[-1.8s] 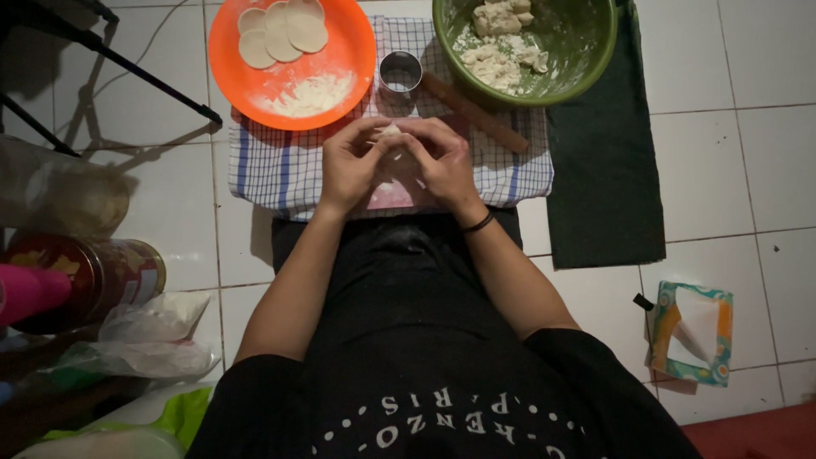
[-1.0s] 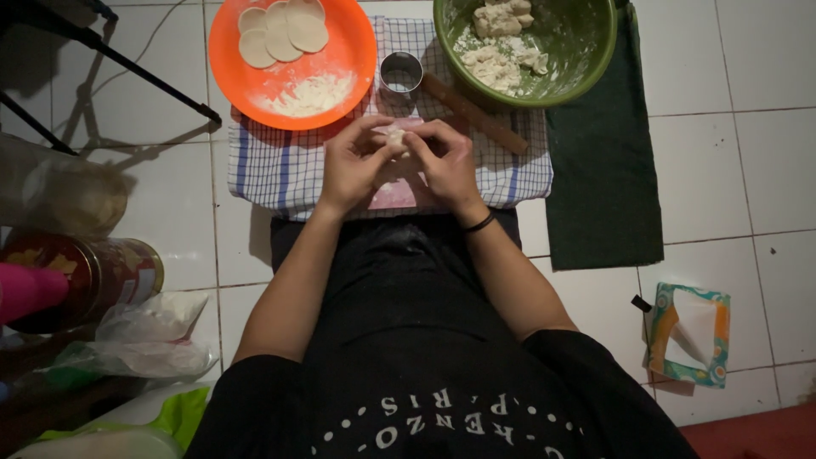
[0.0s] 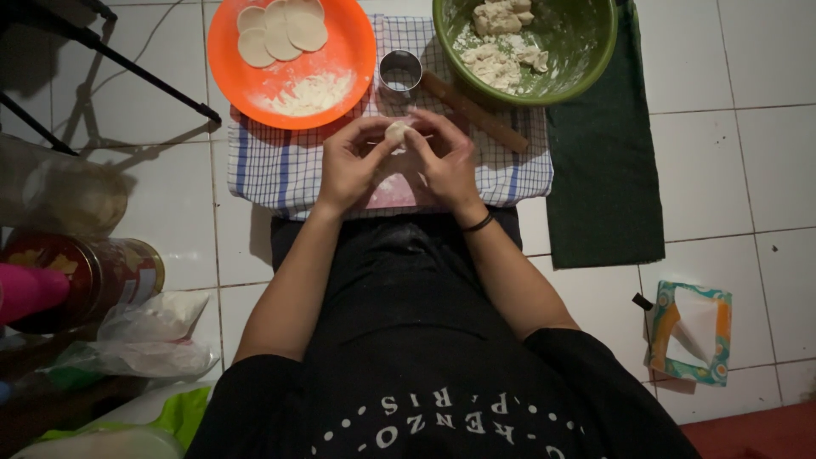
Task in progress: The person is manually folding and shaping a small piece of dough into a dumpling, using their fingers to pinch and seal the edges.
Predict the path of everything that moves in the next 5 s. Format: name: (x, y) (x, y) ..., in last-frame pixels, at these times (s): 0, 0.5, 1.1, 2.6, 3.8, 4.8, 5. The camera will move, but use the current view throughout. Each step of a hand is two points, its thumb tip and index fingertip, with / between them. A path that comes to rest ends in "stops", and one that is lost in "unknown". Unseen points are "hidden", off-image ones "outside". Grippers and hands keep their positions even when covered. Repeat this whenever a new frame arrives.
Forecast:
left hand: (406, 136)/(397, 118) (400, 139)/(396, 116) (398, 138)/(390, 112) (404, 138)/(400, 122) (392, 128)/(390, 122) (393, 131)/(393, 127) (385, 126)/(387, 123)
right hand: (402, 135)/(405, 113) (403, 134)/(400, 126) (403, 135)/(402, 120) (415, 128)/(417, 114) (398, 142)/(400, 134) (393, 157)/(393, 146) (391, 150)/(396, 142)

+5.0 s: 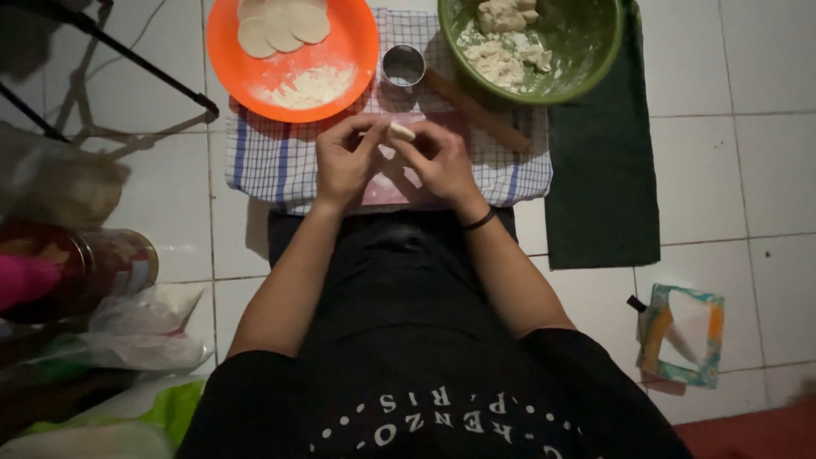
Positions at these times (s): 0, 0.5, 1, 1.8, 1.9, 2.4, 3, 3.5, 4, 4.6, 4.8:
left hand: (385, 122)/(386, 119) (406, 145)/(395, 130) (398, 130)/(394, 122) (392, 127)/(388, 115) (384, 124)/(380, 111) (398, 131)/(397, 123) (397, 132)/(399, 124) (386, 125)/(384, 113) (397, 134)/(397, 113) (393, 133)/(402, 121) (394, 128)/(401, 119)
right hand: (390, 147)/(395, 138) (410, 136)/(418, 105) (397, 144)/(401, 114) (389, 141)/(392, 118) (383, 154)/(390, 107) (388, 152)/(389, 111) (387, 153)/(391, 107) (411, 129)/(422, 93) (393, 148)/(401, 102) (386, 158)/(390, 107) (387, 167)/(386, 109)

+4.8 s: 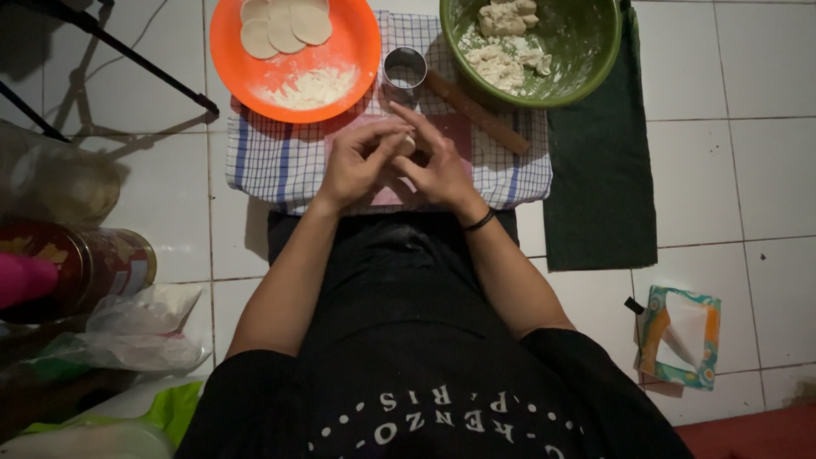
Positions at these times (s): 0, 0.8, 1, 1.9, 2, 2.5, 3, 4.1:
small white piece of dough: (405, 144) (409, 143) (410, 146) (397, 132) (402, 129) (398, 132) (391, 133) (392, 129)
left hand: (396, 128)/(403, 119) (402, 133)/(413, 127) (402, 134)/(414, 130) (393, 127)/(402, 106) (384, 121)/(392, 99) (394, 128)/(405, 105) (395, 134)/(390, 101) (399, 133)/(389, 106)
right hand: (388, 166)/(389, 108) (388, 161)/(394, 109) (389, 159)/(393, 111) (396, 148)/(409, 97) (400, 141)/(414, 92) (388, 156)/(400, 103) (401, 153)/(412, 104) (403, 143)/(416, 97)

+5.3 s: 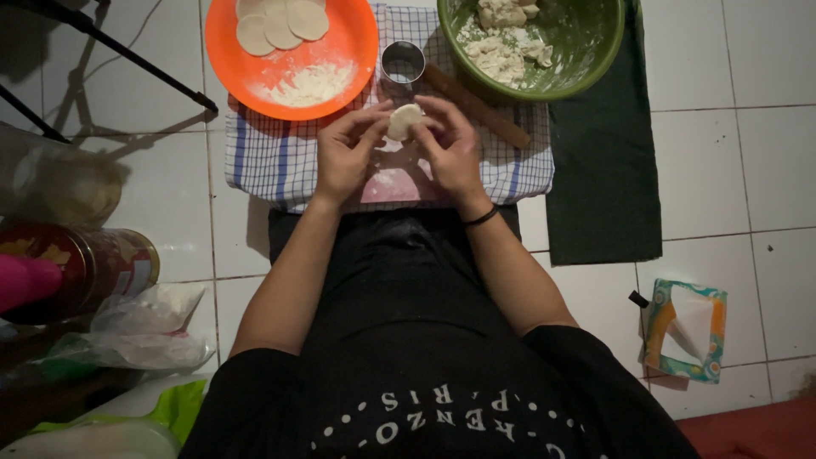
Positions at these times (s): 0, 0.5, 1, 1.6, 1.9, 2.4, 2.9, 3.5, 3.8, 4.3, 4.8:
left hand: (387, 116)/(388, 105) (400, 125)/(393, 107) (387, 121)/(384, 114) (386, 121)/(377, 110) (373, 107)/(379, 100) (386, 118)/(393, 108) (382, 120)/(380, 106) (389, 120)/(406, 106) (393, 123)/(406, 115) (400, 132)/(409, 109) (391, 123)/(394, 96)
right hand: (411, 131)/(417, 101) (397, 134)/(404, 109) (390, 138)/(394, 113) (392, 139)/(395, 125) (401, 129)/(410, 93) (381, 159)/(387, 99) (400, 141)/(408, 94) (396, 155)/(398, 96) (384, 157)/(389, 105) (394, 149)/(402, 98) (408, 131)/(425, 88)

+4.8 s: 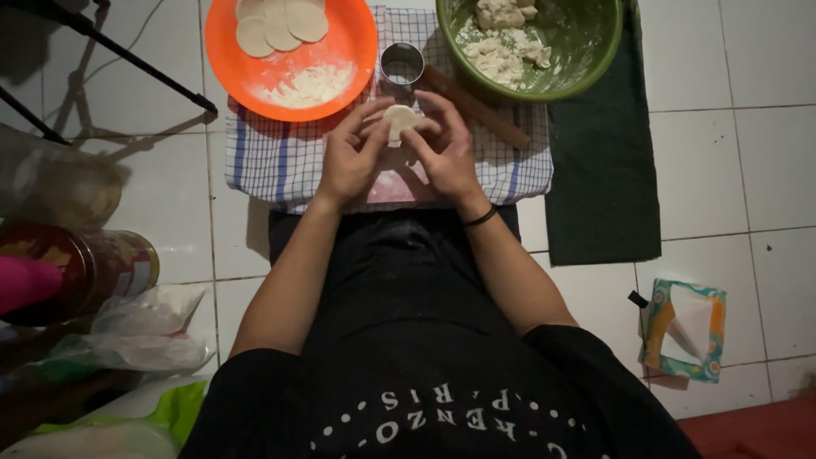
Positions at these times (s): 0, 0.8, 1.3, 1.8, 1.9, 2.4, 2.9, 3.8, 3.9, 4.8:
left hand: (389, 124)/(392, 97) (392, 129)/(400, 99) (386, 122)/(401, 112) (378, 115)/(388, 96) (381, 119)/(387, 88) (387, 125)/(395, 100) (389, 123)/(402, 99) (388, 123)/(402, 113) (387, 123)/(399, 108) (384, 125)/(394, 105)
right hand: (406, 132)/(423, 89) (392, 143)/(403, 100) (389, 153)/(399, 101) (398, 140)/(411, 91) (397, 145)/(407, 96) (401, 134)/(421, 84) (385, 151)/(401, 91) (382, 159)/(396, 100) (390, 147)/(404, 95) (400, 143)/(410, 88)

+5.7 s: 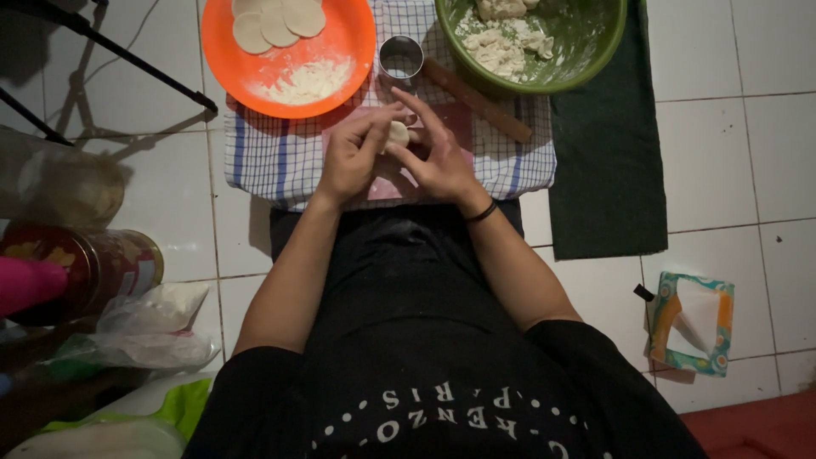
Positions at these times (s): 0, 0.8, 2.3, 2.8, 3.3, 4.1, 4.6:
left hand: (383, 114)/(405, 109) (388, 123)/(401, 108) (385, 121)/(398, 102) (380, 116)/(395, 98) (384, 116)/(393, 90) (387, 114)/(388, 104) (394, 121)/(387, 114)
right hand: (386, 151)/(391, 85) (390, 153)/(395, 88) (396, 152)/(403, 87) (400, 135)/(408, 90) (394, 134)/(397, 144) (396, 132)/(397, 131) (390, 145)/(394, 136)

